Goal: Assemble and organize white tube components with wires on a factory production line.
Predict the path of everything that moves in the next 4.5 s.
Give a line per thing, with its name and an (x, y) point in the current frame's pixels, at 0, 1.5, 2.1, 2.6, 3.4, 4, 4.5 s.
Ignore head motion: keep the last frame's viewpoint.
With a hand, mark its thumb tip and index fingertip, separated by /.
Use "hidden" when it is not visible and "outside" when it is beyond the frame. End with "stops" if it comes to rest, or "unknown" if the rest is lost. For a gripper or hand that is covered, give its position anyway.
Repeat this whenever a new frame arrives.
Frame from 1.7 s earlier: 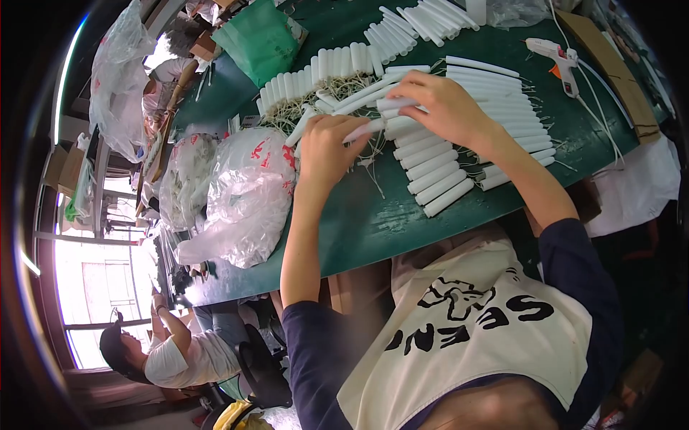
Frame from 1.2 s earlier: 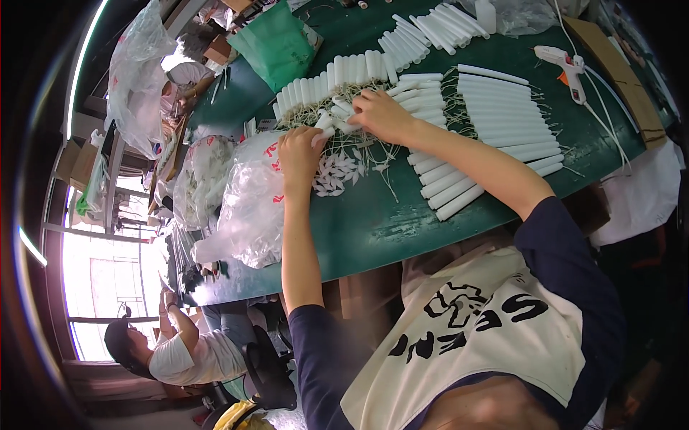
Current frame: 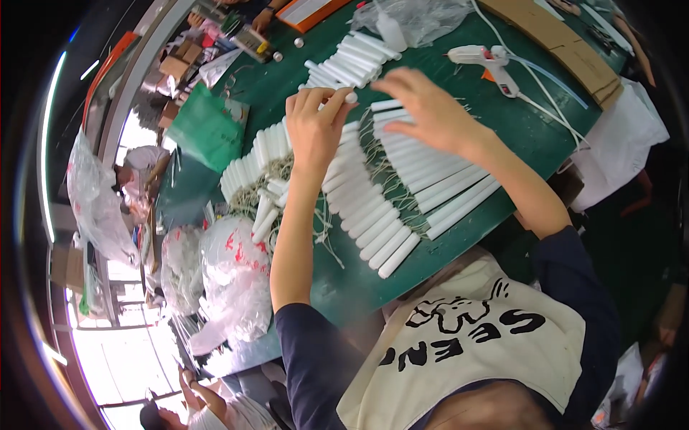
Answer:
long white tube: (347, 99) (392, 159) (404, 159) (398, 156) (392, 158) (391, 190) (414, 152)
short white tube with wires: hidden hidden (253, 150) (212, 137) (265, 228) (322, 263) (308, 270)
left hand: (353, 104)/(352, 92) (293, 242)/(291, 244) (273, 141)/(260, 148) (220, 133)/(213, 140) (280, 226)/(264, 222) (343, 248)/(336, 228) (338, 217)/(338, 209)
right hand: (389, 121)/(382, 96) (389, 170)/(391, 160) (399, 166)/(403, 158) (395, 166)/(397, 157) (370, 193)/(397, 176) (385, 213)/(403, 198) (408, 167)/(421, 153)

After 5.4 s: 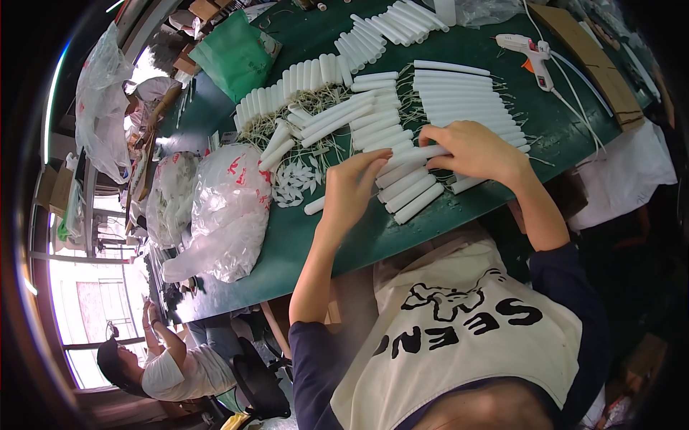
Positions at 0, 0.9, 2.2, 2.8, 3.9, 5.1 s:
long white tube: (422, 155) (398, 175) (379, 172) (368, 169) (305, 113) (333, 106)
short white tube with wires: (322, 203) (322, 203) (322, 203) (322, 203) (276, 139) (273, 155)
left hand: (378, 160)/(378, 151) (353, 194)/(352, 189) (344, 190)/(343, 181) (341, 192)/(333, 167) (274, 144)/(275, 131) (336, 75)/(315, 79)
right hand: (432, 159)/(439, 145) (400, 178)/(392, 170) (390, 179)/(376, 165) (378, 174)/(370, 163) (324, 110)/(312, 101) (380, 100)/(381, 99)

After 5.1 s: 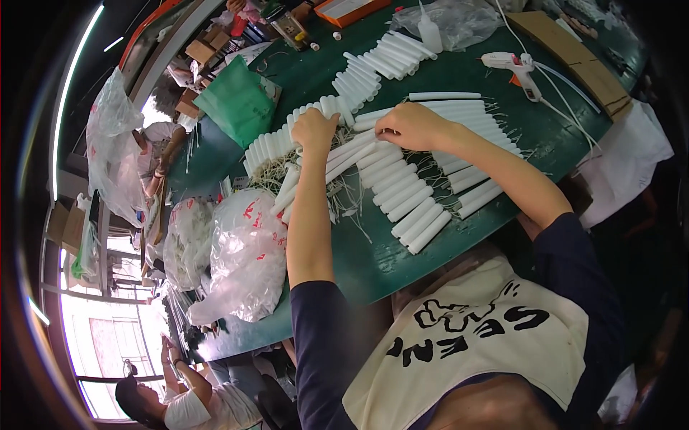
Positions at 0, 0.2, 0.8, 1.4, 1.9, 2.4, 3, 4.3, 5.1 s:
short white tube with wires: (313, 114) (312, 113) (248, 103) (308, 176) (344, 231) (336, 236) stops
long white tube: hidden hidden hidden hidden hidden hidden (408, 60) (408, 147) (416, 142)
thin white threading wire: hidden hidden hidden (366, 125) hidden hidden hidden (390, 193) hidden
left hand: (337, 115)/(317, 120) (329, 113)/(311, 118) (270, 89)/(259, 94) (321, 160)/(314, 143) (345, 230)/(340, 216) (374, 188)/(376, 183) (368, 185)/(368, 181) (388, 168)/(377, 154) (392, 171)/(388, 158)
right hand: (382, 137)/(382, 136) (387, 137)/(387, 135) (373, 131)/(367, 118) (380, 110)/(378, 109) (405, 160)/(405, 157) (389, 109)/(389, 109) (406, 64)/(406, 60) (424, 157)/(421, 142) (421, 158)/(424, 147)

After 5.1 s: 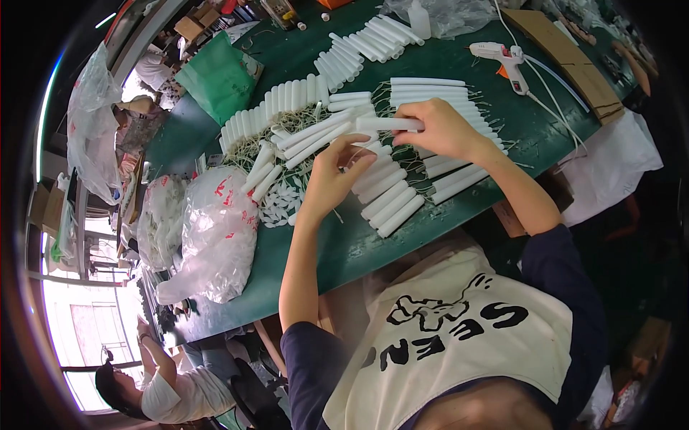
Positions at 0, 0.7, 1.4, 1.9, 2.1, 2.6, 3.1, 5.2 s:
long white tube: (392, 125) (421, 121) (415, 121) (388, 147) (374, 157) (370, 161) (369, 165) (373, 161)
left hand: (365, 153)/(362, 140) (324, 141)/(329, 136) (330, 142)/(334, 138) (336, 184)/(334, 164) (338, 184)/(337, 171) (324, 182)/(322, 173) (322, 183)/(320, 177) (330, 183)/(327, 177)
right hand: (396, 141)/(399, 130) (420, 129)/(426, 123) (413, 131)/(420, 124) (392, 152)/(392, 137) (376, 159)/(373, 145) (371, 164)/(367, 153) (368, 168)/(363, 157) (374, 168)/(356, 156)

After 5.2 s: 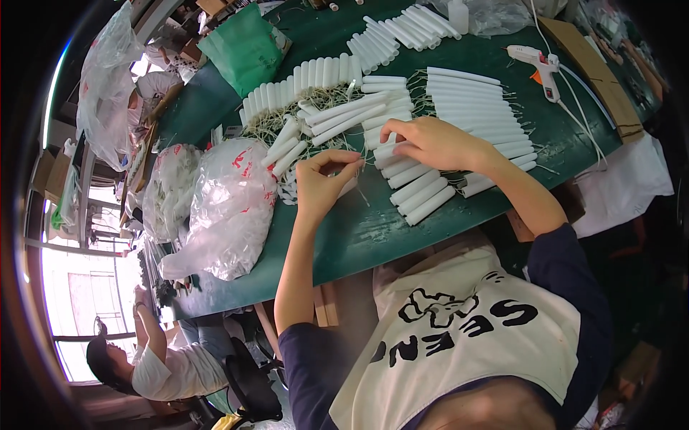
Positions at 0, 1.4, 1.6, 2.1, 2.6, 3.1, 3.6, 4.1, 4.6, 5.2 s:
short white tube with wires: (344, 188) (344, 188) (344, 188) (336, 180) (287, 135) (295, 133) hidden hidden hidden hidden
long white tube: (405, 146) (386, 149) (378, 155) (376, 148) (327, 115) (334, 111) (355, 106) stops
long white tube: hidden hidden hidden hidden hidden hidden hidden (410, 37) (415, 35) (441, 35)
left hand: (359, 164)/(356, 157) (353, 166)/(350, 154) (355, 166)/(351, 153) (340, 182)/(333, 169) (284, 139)/(279, 130) (305, 138)/(298, 122) (321, 134)/(319, 123) (313, 147)/(313, 135) (298, 115)/(294, 109) (300, 84)/(290, 93)
right hand: (406, 153)/(389, 139) (385, 158)/(376, 144) (381, 159)/(371, 147) (382, 151)/(371, 139) (329, 120)/(316, 114) (343, 125)/(327, 116) (383, 57)/(382, 53) (413, 54)/(413, 49) (421, 40)/(422, 45) (431, 82)/(432, 70)

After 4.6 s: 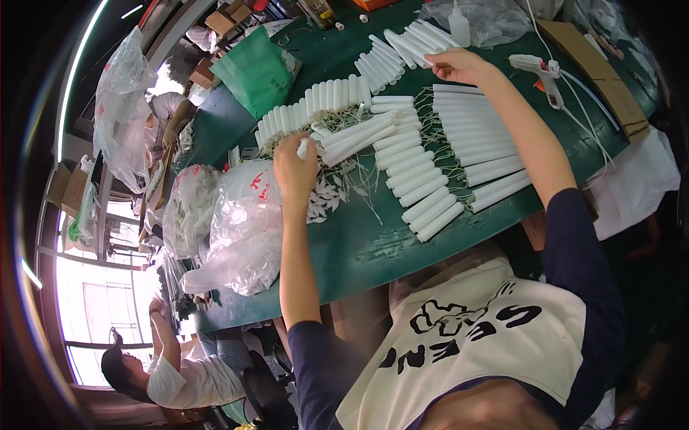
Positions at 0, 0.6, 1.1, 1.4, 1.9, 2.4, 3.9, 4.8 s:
long white tube: (418, 52) (441, 53) (425, 73) (427, 80) (422, 90) (418, 92) (433, 101) (416, 56)
short white tube with wires: hidden hidden (303, 104) (307, 102) (279, 92) (278, 101) (281, 116) (250, 76)
left hand: (311, 138)/(307, 133) (312, 106)/(302, 114) (313, 102)/(310, 116) (322, 100)/(313, 114) (291, 98)/(293, 102) (288, 104)/(291, 107) (292, 116)/(277, 120) (260, 79)/(262, 78)
right hand: (424, 57)/(426, 61) (434, 101)/(436, 89) (420, 85)/(423, 103) (422, 93)/(429, 109) (421, 102)/(425, 120) (420, 106)/(426, 123) (435, 115)/(438, 133) (420, 92)/(405, 92)

